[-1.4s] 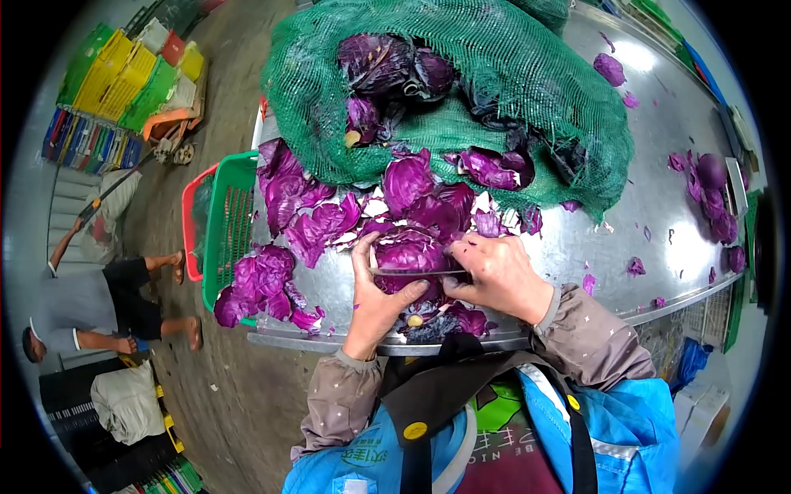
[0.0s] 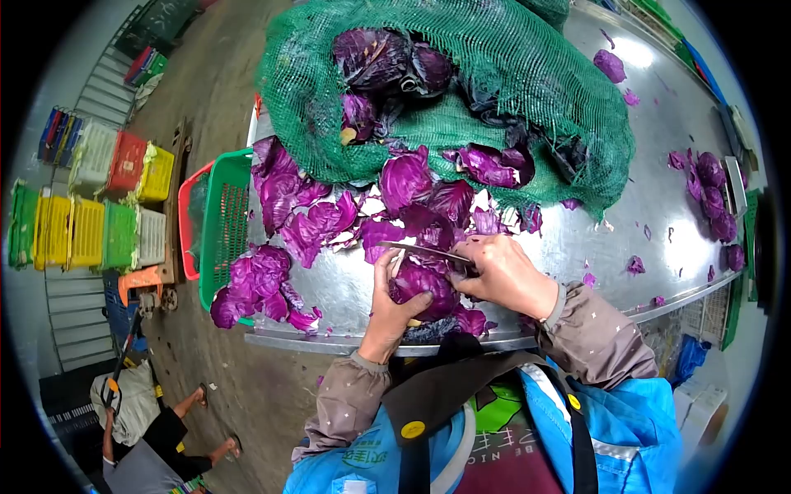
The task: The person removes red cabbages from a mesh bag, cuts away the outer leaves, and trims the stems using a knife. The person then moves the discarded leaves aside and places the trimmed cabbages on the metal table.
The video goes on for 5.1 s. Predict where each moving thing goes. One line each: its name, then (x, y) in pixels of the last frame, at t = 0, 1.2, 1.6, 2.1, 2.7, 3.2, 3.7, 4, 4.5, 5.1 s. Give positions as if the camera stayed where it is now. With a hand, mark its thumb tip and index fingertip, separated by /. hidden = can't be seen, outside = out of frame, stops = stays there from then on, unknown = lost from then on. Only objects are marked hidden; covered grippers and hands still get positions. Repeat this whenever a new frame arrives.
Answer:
knife with pale handle: (447, 257) (457, 249) (447, 271) (485, 221) (529, 236) (669, 274) (626, 203) (622, 183) (629, 203) (464, 246)
red cabbage: (423, 284) (408, 276) (399, 266) (400, 266) (468, 246) (675, 245) (723, 256) stops
red cabbage: hidden hidden hidden hidden hidden hidden hidden hidden (477, 226) (404, 237)
bunch of loose cabbage leaves: (300, 206) (300, 206) (300, 206) (300, 206) (300, 206) (276, 186) (266, 185) stops
left hand: (436, 298)/(400, 247) (395, 306)/(388, 240) (388, 295)/(376, 232) (409, 301)/(372, 237) (464, 263)/(474, 233) (315, 223)/(308, 199) (570, 154)/(574, 135) (529, 158)/(530, 148) (443, 230)/(445, 193) (398, 249)/(362, 222)
right hand: (459, 276)/(458, 253) (451, 273)/(455, 245) (452, 297)/(445, 277) (478, 242)/(481, 230) (532, 240)/(506, 225) (675, 260)/(664, 251) (622, 182)/(616, 188) (615, 171)/(613, 173) (613, 214)/(620, 200) (446, 258)/(452, 226)

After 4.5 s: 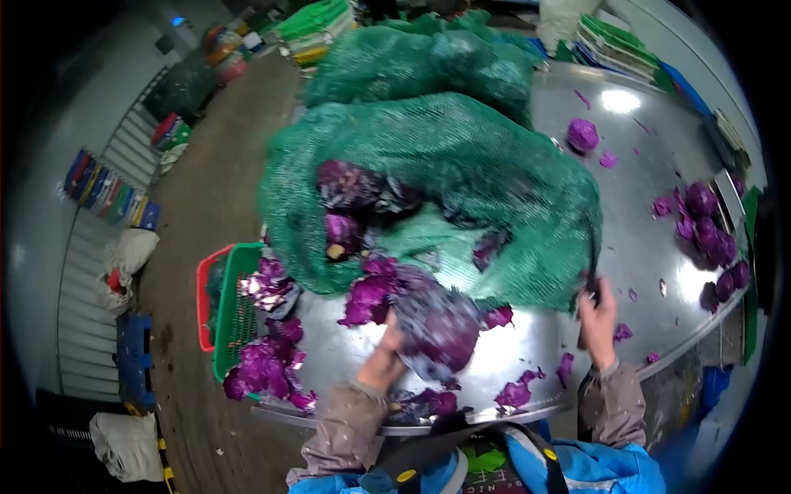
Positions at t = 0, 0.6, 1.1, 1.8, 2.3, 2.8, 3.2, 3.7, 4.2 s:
knife with pale handle: (593, 282) (433, 343) (415, 341) (434, 342) (458, 336) (423, 330) (405, 351) (405, 315) (431, 351)
red cabbage: (438, 329) (380, 337) (397, 366) (393, 343) (415, 346) (366, 376) (379, 369) (386, 356) (405, 341)
left hand: (403, 335)/(413, 301) (373, 348)/(347, 324) (414, 392)/(384, 346) (411, 359)/(363, 321) (436, 367)/(401, 327) (380, 399)/(335, 365) (396, 384)/(353, 349) (408, 370)/(365, 328) (424, 359)/(377, 314)
right hand: (576, 296)/(584, 280) (414, 355)/(425, 326) (416, 376)/(413, 331) (444, 355)/(439, 343) (461, 353)/(461, 342) (424, 352)/(429, 332) (417, 366)/(398, 343) (415, 326)/(406, 305) (453, 370)/(450, 360)

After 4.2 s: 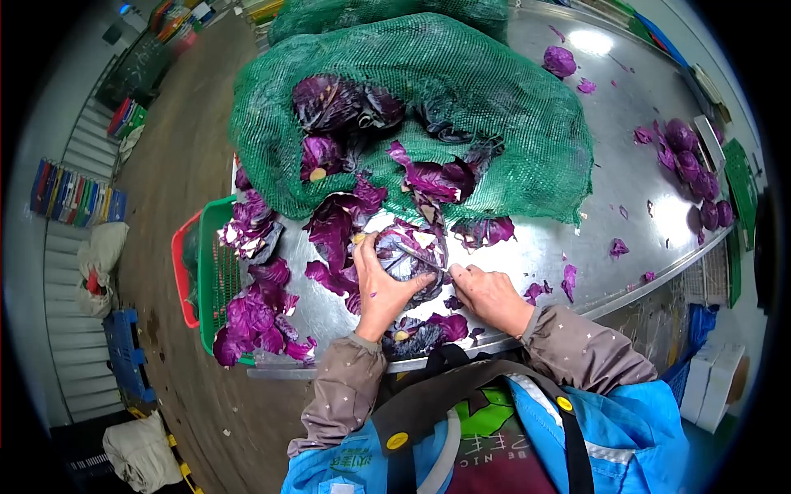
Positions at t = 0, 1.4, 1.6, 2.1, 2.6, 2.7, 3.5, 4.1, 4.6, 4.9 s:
knife with pale handle: (436, 267) (431, 261) (412, 249) (409, 225) (463, 268) (462, 276) (411, 217) (425, 221) (419, 214) (445, 234)
red cabbage: (407, 258) (399, 284) (392, 269) (400, 259) (373, 285) (373, 287) (401, 257) (395, 275) (417, 270) (395, 262)
left hand: (431, 277)/(373, 232) (418, 296)/(364, 268) (411, 280)/(364, 254) (424, 270)/(379, 240) (379, 302)/(330, 287) (388, 303)/(335, 285) (422, 267)/(383, 232) (410, 302)/(353, 263) (431, 295)/(386, 248) (392, 281)/(354, 243)
right hand: (463, 286)/(458, 274) (445, 278)/(424, 255) (429, 268)/(405, 244) (416, 235)/(410, 215) (453, 281)/(457, 280) (456, 288)/(461, 287) (424, 228)/(415, 215) (438, 244)/(423, 218) (426, 224)/(411, 212) (443, 246)/(441, 229)

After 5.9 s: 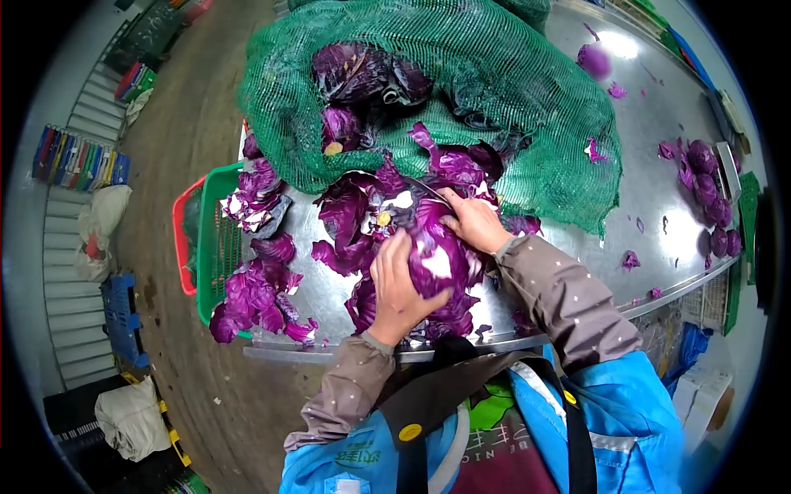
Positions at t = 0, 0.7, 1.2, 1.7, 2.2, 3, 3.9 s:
knife with pale handle: (442, 201) (454, 245) (427, 228) (425, 214) (425, 261) (466, 239) (511, 192)
red cabbage: (433, 262) (435, 277) (433, 278) (426, 267) (383, 301) (419, 269) (727, 234)
heap of cabbage leaves and trimmings: (362, 222) (362, 222) (362, 222) (362, 222) (362, 222) (362, 222) (301, 214)
left hand: (445, 288)/(405, 237) (450, 287)/(400, 242) (449, 302)/(410, 250) (450, 283)/(419, 250) (405, 297)/(367, 262) (374, 264)/(406, 239) (254, 242)/(238, 221)
right hand: (441, 220)/(437, 191) (470, 269)/(455, 242) (427, 254)/(422, 205) (426, 237)/(434, 205) (418, 288)/(424, 247) (455, 270)/(446, 219) (496, 198)/(488, 187)

